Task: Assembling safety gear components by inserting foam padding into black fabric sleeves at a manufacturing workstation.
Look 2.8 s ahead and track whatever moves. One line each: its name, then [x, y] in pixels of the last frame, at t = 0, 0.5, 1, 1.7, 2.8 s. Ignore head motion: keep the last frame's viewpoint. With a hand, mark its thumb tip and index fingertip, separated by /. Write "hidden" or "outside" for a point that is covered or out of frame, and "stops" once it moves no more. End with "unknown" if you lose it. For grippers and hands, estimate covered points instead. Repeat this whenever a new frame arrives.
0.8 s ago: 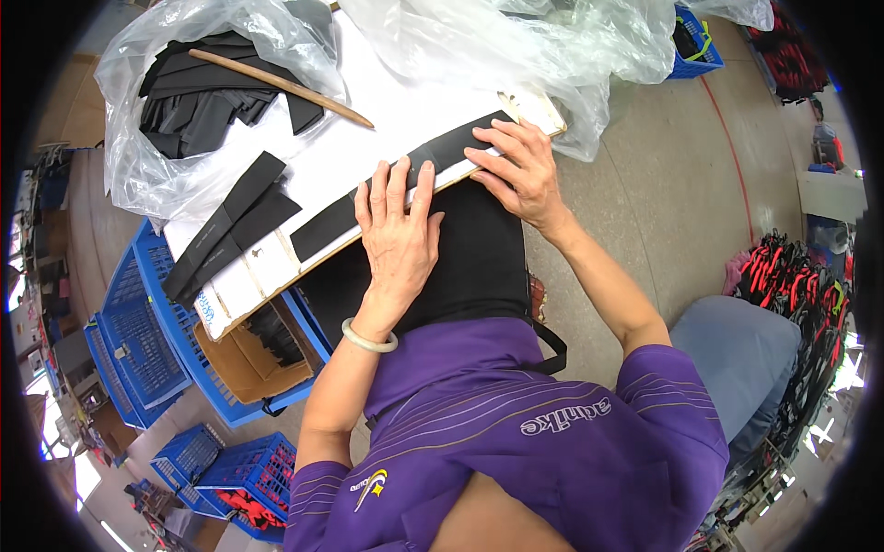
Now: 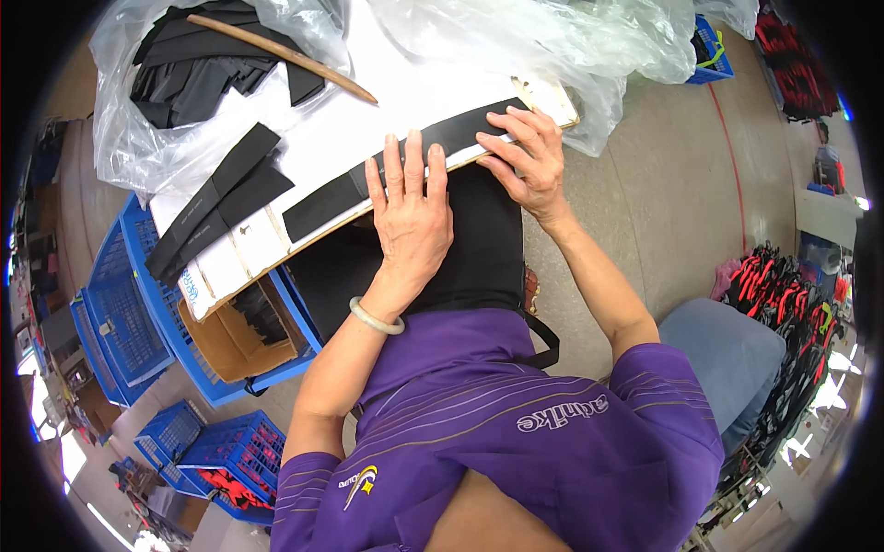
right hand: [484, 161]/[485, 142] [485, 161]/[486, 141] [489, 159]/[487, 140] [327, 198]/[327, 182] [325, 175]/[331, 166]

